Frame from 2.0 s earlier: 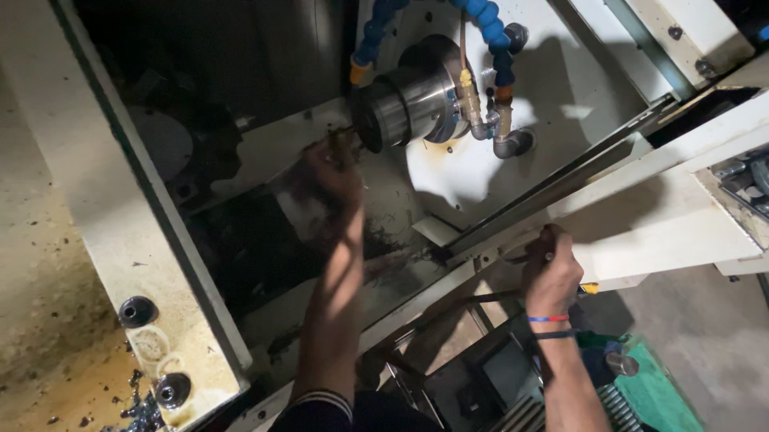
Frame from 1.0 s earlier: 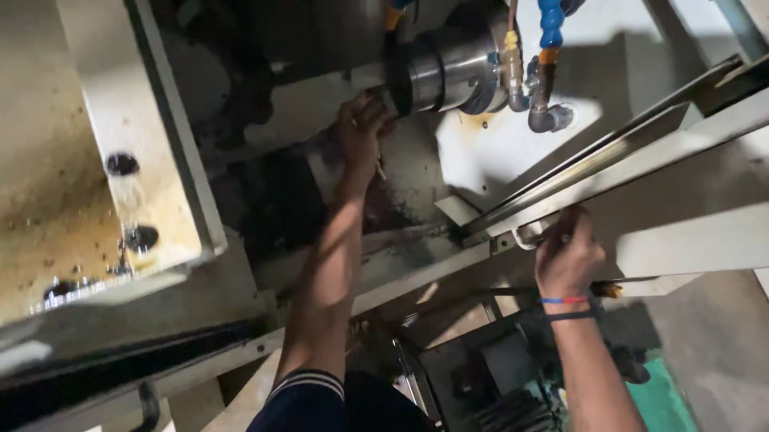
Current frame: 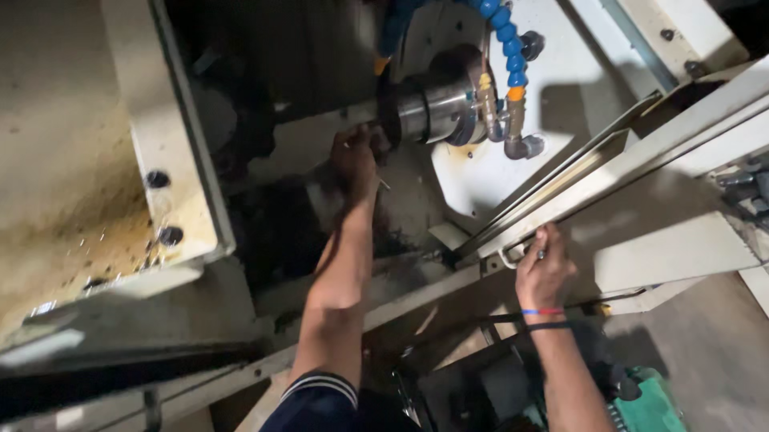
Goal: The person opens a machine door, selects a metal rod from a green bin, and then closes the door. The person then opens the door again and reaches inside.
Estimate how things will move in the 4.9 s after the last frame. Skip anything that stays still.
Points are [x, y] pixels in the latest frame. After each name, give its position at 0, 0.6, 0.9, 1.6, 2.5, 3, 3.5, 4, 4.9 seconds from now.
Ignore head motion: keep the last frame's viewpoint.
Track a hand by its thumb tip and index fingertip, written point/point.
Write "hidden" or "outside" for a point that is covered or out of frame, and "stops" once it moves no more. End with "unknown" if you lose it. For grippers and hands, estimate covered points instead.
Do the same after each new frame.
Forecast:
sliding machine door with six windows: [96, 228] [96, 228] [96, 228] [96, 228] outside outside outside [245, 421] [245, 421]
machined steel rod: [380, 180] [328, 132] [326, 159] outside hidden hidden hidden hidden outside
machined steel rod: [541, 253] [566, 260] [557, 266] hidden hidden hidden hidden outside outside
left hand: [363, 123]/[357, 127] [311, 112]/[318, 106] [311, 136]/[317, 138] outside outside outside outside outside outside
right hand: [545, 230]/[547, 222] [560, 242]/[568, 226] [552, 241]/[554, 233] [458, 319]/[467, 305] outside/[333, 367] [251, 411]/[302, 387] [261, 390]/[287, 372] outside outside

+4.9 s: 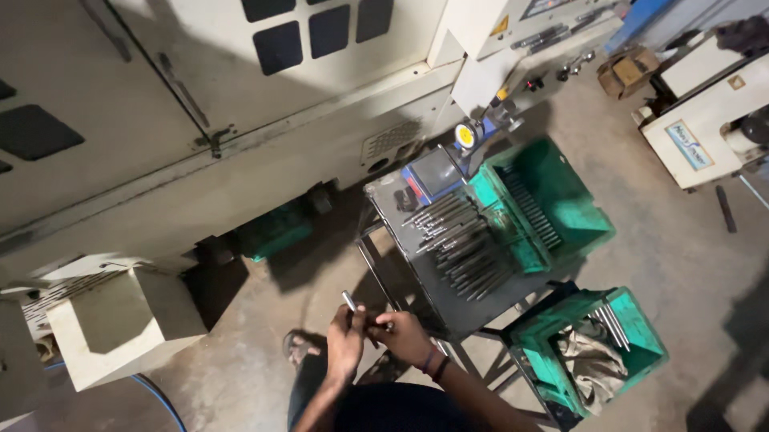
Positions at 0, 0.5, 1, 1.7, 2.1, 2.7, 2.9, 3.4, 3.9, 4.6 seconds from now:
machined steel rod: [356, 312] [391, 212] [410, 196] [395, 255] [412, 279] [428, 275] [436, 269] [448, 273] [475, 292] [429, 233]
machined steel rod: [389, 328] [473, 342] [458, 328] [424, 308] [430, 321] hidden hidden hidden hidden [473, 306]
dark metal snap gauge: [405, 202] [405, 202] [418, 203] [412, 260] [415, 298] [426, 288] [432, 283] [443, 270] [476, 289] [479, 282]
left hand: [360, 308]/[363, 312] [406, 220]/[393, 205] [424, 207]/[405, 202] [402, 261]/[397, 246] [407, 291]/[403, 279] [418, 290]/[422, 280] [419, 285]/[430, 275] [453, 284]/[432, 259] [488, 308]/[465, 282] [436, 241]/[428, 232]
right hand: [372, 333]/[373, 335] [461, 332]/[458, 331] [447, 319]/[445, 318] [417, 262]/[408, 256] [413, 287]/[399, 274] [425, 270]/[411, 269] [428, 267]/[417, 267] [443, 282]/[436, 263] [479, 282]/[471, 280] [479, 275]/[472, 269]

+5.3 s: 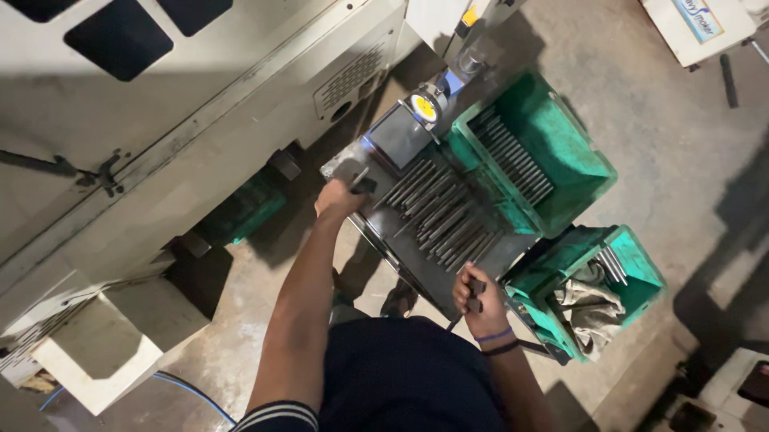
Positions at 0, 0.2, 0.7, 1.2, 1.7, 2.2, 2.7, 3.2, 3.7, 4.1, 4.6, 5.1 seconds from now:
machined steel rod: [356, 181] [345, 188] [348, 182] [344, 186] [345, 179] [341, 193] [372, 246] [377, 268] [382, 279] [345, 233] [395, 146] [403, 145]
machined steel rod: [459, 317] [448, 311] [446, 312] [446, 311] [458, 319] [447, 317] [415, 301] [392, 317] [401, 315] [441, 331] [460, 346] [448, 352]
dark metal snap gauge: [475, 295] [458, 285] [454, 286] [452, 288] [465, 296] [453, 293] [414, 281] [416, 289] [425, 292] [463, 310] [478, 322] [480, 324]
U-shaped metal snap gauge: [365, 187] [359, 188] [355, 186] [353, 184] [344, 168] [352, 200] [385, 250] [389, 269] [387, 265] [444, 275] [488, 300] [485, 302]
left hand: [368, 199]/[349, 190] [359, 197]/[337, 194] [360, 198]/[332, 194] [364, 194]/[328, 194] [355, 187]/[332, 174] [361, 202]/[347, 208] [390, 253]/[384, 251] [369, 281]/[367, 267] [384, 290]/[376, 289] [353, 236]/[357, 231] [390, 156]/[395, 143] [400, 153]/[404, 140]
right hand: [472, 265]/[468, 279] [454, 256]/[451, 270] [448, 256]/[445, 271] [446, 259]/[443, 273] [458, 267]/[455, 282] [444, 263]/[441, 278] [399, 246]/[391, 258] [391, 257]/[388, 275] [399, 260]/[389, 269] [457, 275]/[449, 293] [487, 307]/[475, 318] [497, 312]/[479, 324]

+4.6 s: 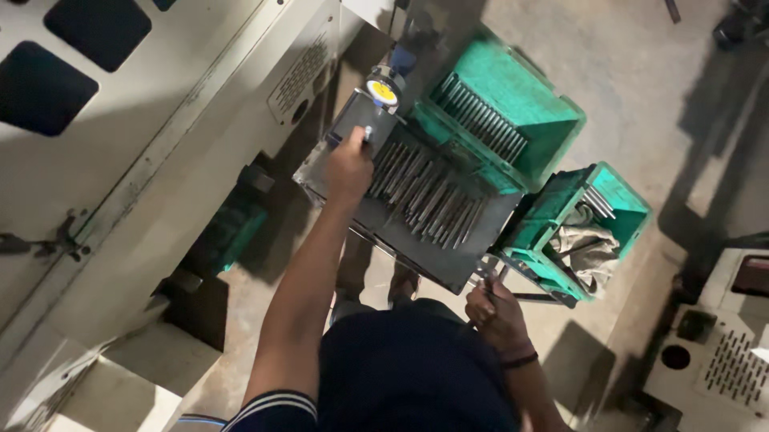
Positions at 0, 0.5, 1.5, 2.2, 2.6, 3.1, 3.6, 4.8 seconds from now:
machined steel rod: [364, 139] [372, 136] [376, 111] [408, 140] [485, 63] [455, 85] [455, 88] hidden
machined steel rod: [476, 319] [465, 328] [462, 312] [470, 303] [505, 297] [541, 295] [542, 282] [380, 252]
dark metal snap gauge: [488, 292] [490, 294] [485, 282] [492, 274] [530, 271] [569, 271] [558, 256] [429, 261]
U-shaped metal snap gauge: [493, 268] [488, 265] [482, 250] [492, 246] [544, 242] [585, 238] [571, 223] [389, 236]
left hand: [362, 150]/[363, 136] [371, 144]/[372, 131] [378, 118]/[374, 108] [416, 150]/[408, 132] [474, 77]/[476, 64] [454, 82]/[455, 84] [453, 79]/[453, 82] [371, 269]/[369, 260]
right hand: [494, 275]/[484, 289] [504, 277]/[489, 294] [498, 265]/[485, 280] [505, 258]/[489, 274] [544, 259]/[528, 269] [579, 262]/[565, 270] [570, 243]/[557, 254] [412, 225]/[403, 244]

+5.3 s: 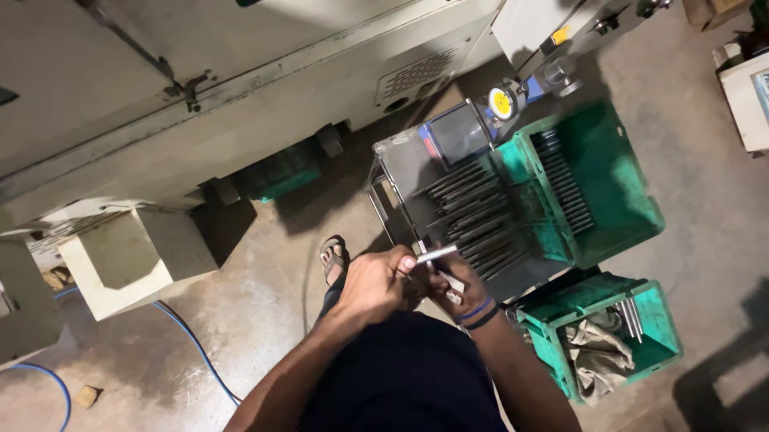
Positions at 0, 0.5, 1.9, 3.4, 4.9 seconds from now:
machined steel rod: [428, 257] [437, 272] [414, 149] [468, 259] [484, 139]
dark metal snap gauge: [452, 286] [463, 298] [483, 294] [478, 251] [473, 327]
U-shaped metal snap gauge: [424, 250] [431, 266] [423, 166] [437, 165] hidden
left hand: [410, 264]/[404, 271] [425, 266]/[421, 289] [420, 159]/[406, 157] [448, 267]/[452, 260] [474, 145]/[484, 136]
right hand: [440, 246]/[426, 257] [446, 255]/[429, 269] [488, 285]/[482, 278] [457, 251]/[451, 244] [470, 339]/[458, 327]

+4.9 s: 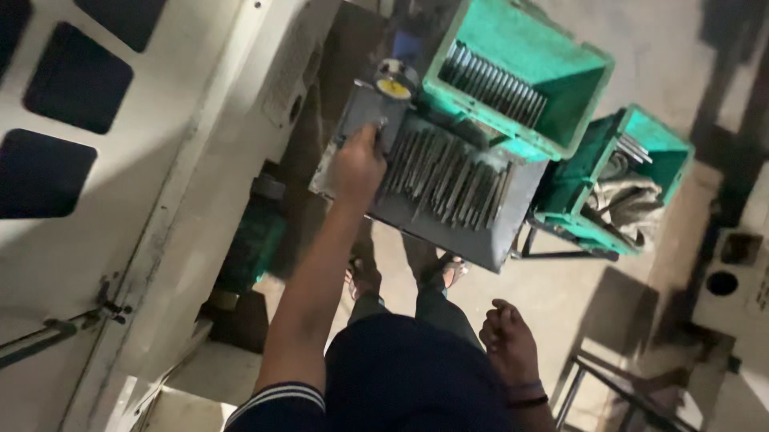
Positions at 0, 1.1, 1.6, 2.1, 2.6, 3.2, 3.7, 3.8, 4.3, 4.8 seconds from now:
machined steel rod: [377, 132] [380, 104] [359, 155] [308, 247] [315, 267] [417, 211] [456, 102] stops
dark metal snap gauge: [501, 318] [499, 308] [479, 302] [366, 183] [335, 184] stops
left hand: [374, 144]/[375, 130] [380, 109]/[378, 107] [372, 157]/[356, 144] [325, 254]/[315, 247] [329, 267]/[317, 254] [375, 262]/[370, 243] [292, 296]/[280, 280] [273, 310]/[257, 300] [273, 343]/[264, 342] [265, 330]/[250, 328]
right hand: [509, 308]/[492, 302] [514, 302]/[501, 298] [492, 294]/[482, 286] [375, 195]/[382, 182] [353, 206]/[355, 197] [432, 196]/[424, 191] [457, 84]/[466, 86] [452, 90]/[463, 88] [452, 81]/[465, 89] [449, 96]/[464, 97]

